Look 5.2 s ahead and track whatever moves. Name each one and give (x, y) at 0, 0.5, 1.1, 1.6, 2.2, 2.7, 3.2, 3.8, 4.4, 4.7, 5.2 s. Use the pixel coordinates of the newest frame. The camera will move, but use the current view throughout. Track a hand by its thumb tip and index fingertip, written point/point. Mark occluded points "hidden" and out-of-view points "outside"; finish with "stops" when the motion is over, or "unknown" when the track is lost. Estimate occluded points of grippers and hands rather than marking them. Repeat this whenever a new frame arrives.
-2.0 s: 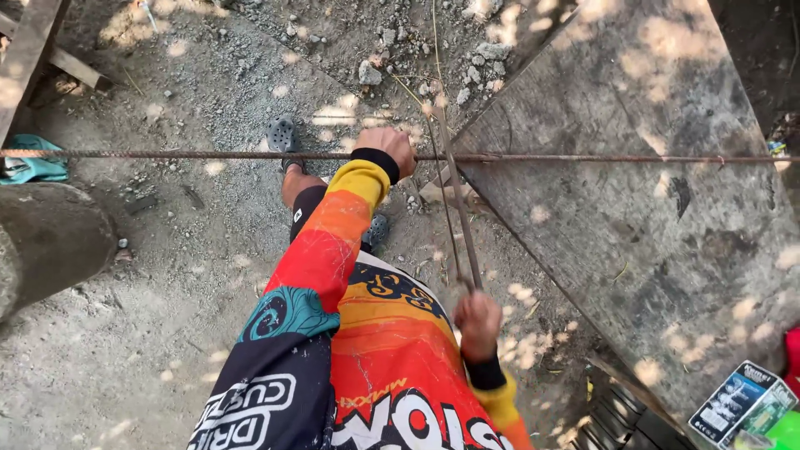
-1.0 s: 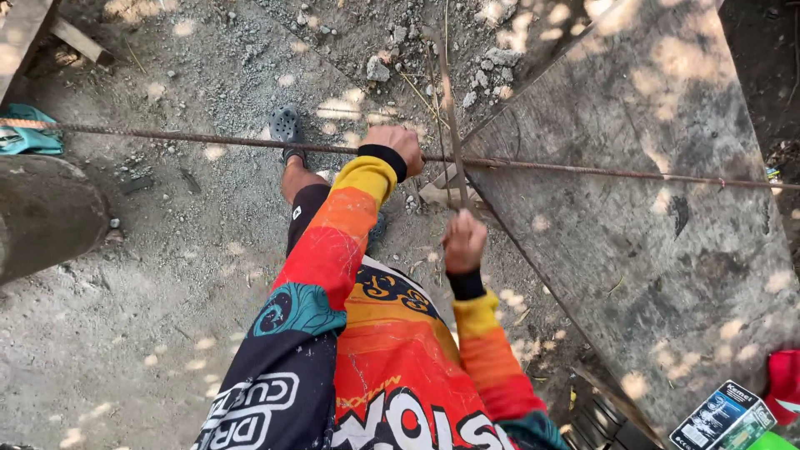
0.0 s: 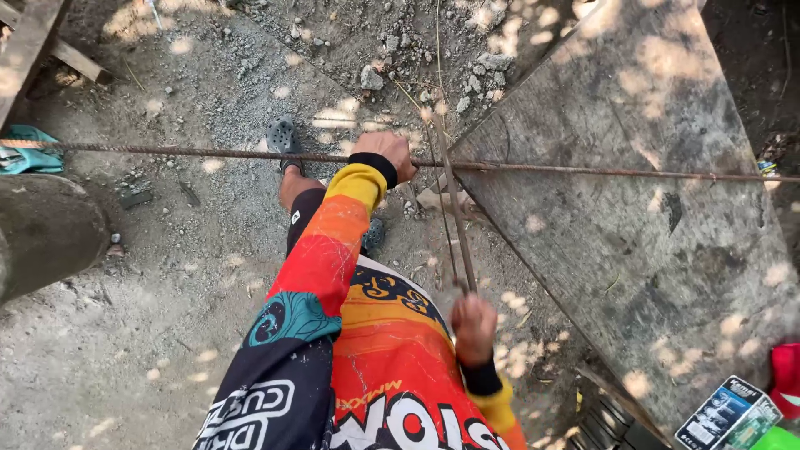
hacksaw with bent rebar frame: (454, 206) (441, 125) (436, 111) (446, 175) (451, 210) (451, 190) (435, 110) (437, 122) (444, 157) (445, 175) (440, 123)
right hand: (475, 296)/(466, 325) (452, 200)/(439, 229) (444, 185)/(433, 218) (464, 257)/(451, 285) (469, 301)/(456, 327) (481, 283)/(461, 287) (445, 189)/(434, 221) (442, 194)/(432, 228) (456, 241)/(443, 268) (459, 256)/(448, 285) (448, 203)/(437, 233)

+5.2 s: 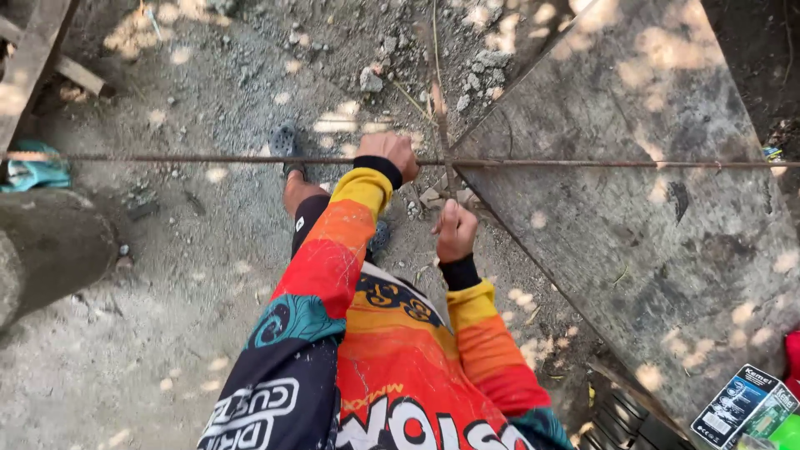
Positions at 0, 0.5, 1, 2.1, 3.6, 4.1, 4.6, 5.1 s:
hacksaw with bent rebar frame: (441, 122) (454, 199) (459, 213) (435, 112) (436, 106) (444, 143) (457, 227) (450, 180)
right hand: (451, 202)/(442, 232) (479, 289)/(468, 311) (481, 304)/(477, 331) (452, 188)/(442, 220) (450, 185)/(439, 217) (464, 224)/(451, 249) (476, 319)/(463, 348) (465, 266)/(462, 290)

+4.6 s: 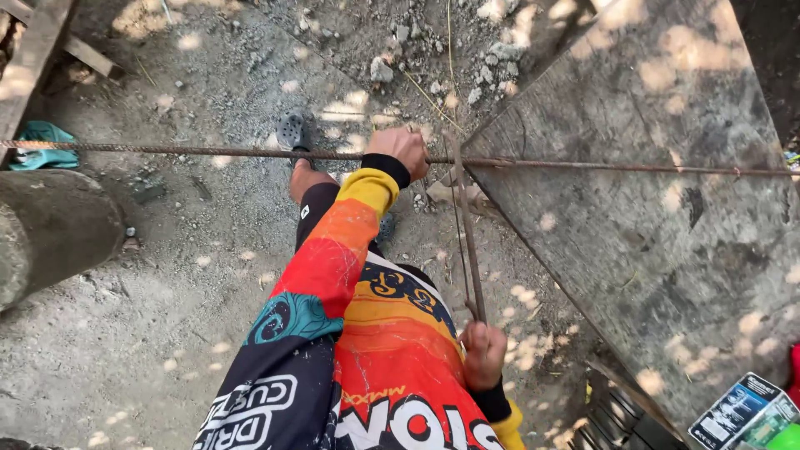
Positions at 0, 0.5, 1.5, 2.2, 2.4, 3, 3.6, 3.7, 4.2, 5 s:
hacksaw with bent rebar frame: (466, 228) (461, 179) (462, 199) (465, 188) (450, 108) (461, 163) (470, 227) (464, 192) (470, 215) (471, 231)
right hand: (481, 322)/(467, 350) (472, 267)/(468, 291) (483, 299)/(471, 328) (485, 280)/(474, 302) (466, 189)/(453, 223) (479, 249)/(465, 276) (485, 321)/(479, 351) (484, 279)/(477, 307) (493, 311)/(484, 339) (491, 328)/(476, 356)

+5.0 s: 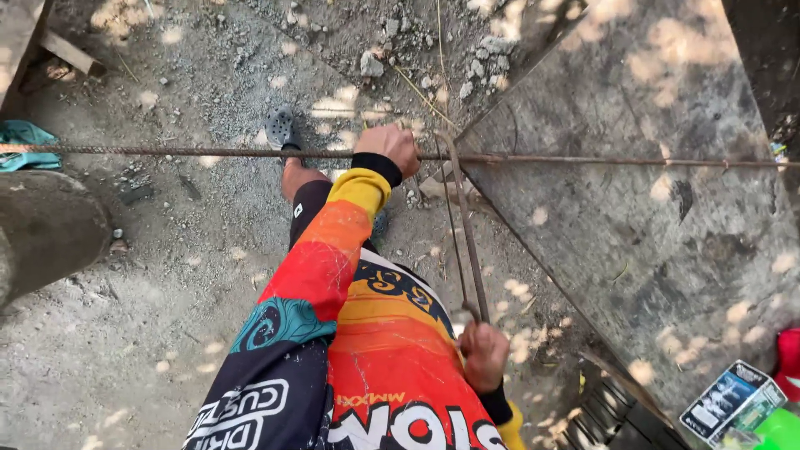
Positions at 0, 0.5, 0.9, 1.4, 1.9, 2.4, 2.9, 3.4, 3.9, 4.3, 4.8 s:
hacksaw with bent rebar frame: (465, 228) (454, 161) (452, 138) (463, 215) (453, 168) (458, 129) (459, 141) (454, 161) (461, 142) (460, 155) (480, 158)
left hand: (406, 151)/(394, 161) (414, 155)/(402, 158) (409, 154)/(398, 158) (412, 146)/(395, 161) (414, 153)/(400, 158) (415, 154)/(402, 152) (421, 157)/(405, 158) (424, 165)/(404, 158) (423, 161)/(406, 153) (421, 165)/(404, 155) (416, 160)/(402, 154)
right hand: (486, 325)/(472, 353) (466, 239)/(452, 275) (474, 220)/(461, 250) (481, 309)/(468, 340) (466, 261)/(455, 289) (473, 209)/(461, 240) (439, 234)/(442, 239) (441, 248)/(445, 244) (442, 242)/(446, 241) (463, 230)/(457, 237) (489, 242)/(470, 258)

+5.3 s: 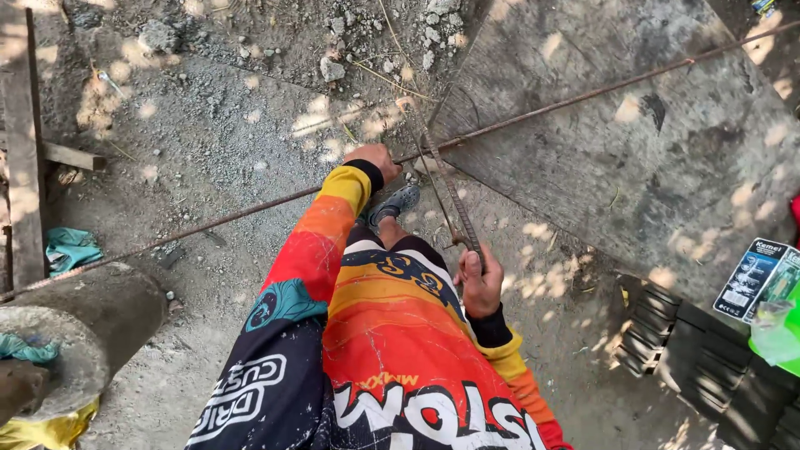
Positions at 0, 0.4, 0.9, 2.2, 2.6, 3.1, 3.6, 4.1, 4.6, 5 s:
hacksaw with bent rebar frame: (444, 181) (443, 184) (444, 199) (405, 135) (409, 146) (413, 174) (425, 153) (433, 158) (426, 159) (420, 151)
left hand: (403, 165)/(377, 164) (397, 170)/(381, 168) (399, 164)/(381, 170) (386, 159)/(382, 164) (397, 173)/(380, 172) (399, 193)/(384, 189) (639, 360)/(638, 376) unknown
right hand: (474, 253)/(459, 265) (477, 258)/(460, 269) (487, 273)/(468, 284) (439, 199)/(439, 228) (444, 204)/(442, 231) (445, 221)/(448, 246) (456, 208)/(453, 233) (453, 207)/(446, 230) (453, 216)/(445, 239) (450, 216)/(446, 239)

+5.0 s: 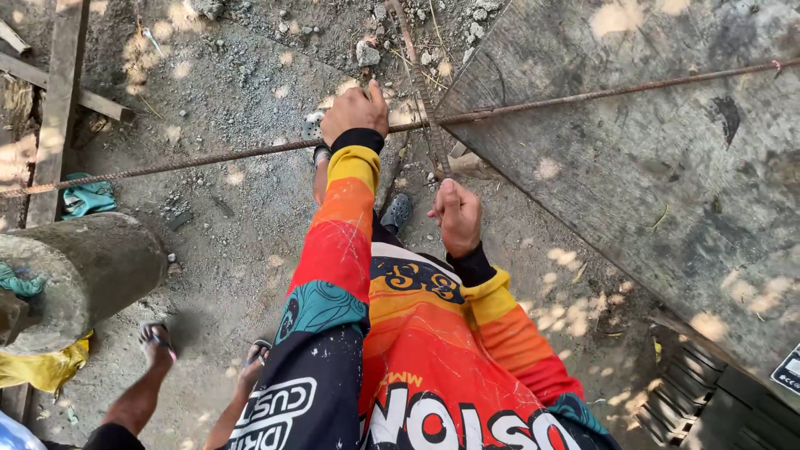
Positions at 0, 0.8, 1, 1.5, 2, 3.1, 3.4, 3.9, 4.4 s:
hacksaw with bent rebar frame: (422, 98) (420, 94) (430, 125) (408, 72) (423, 88) (436, 119) (438, 128) (439, 150) (442, 162)
right hand: (449, 183)/(441, 213) (451, 180)/(443, 205) (457, 219)/(449, 246) (434, 156)/(430, 189) (449, 176)/(438, 198) (469, 218)/(455, 240) (472, 223)/(457, 245) (476, 241)/(468, 270) (482, 253)/(476, 283)

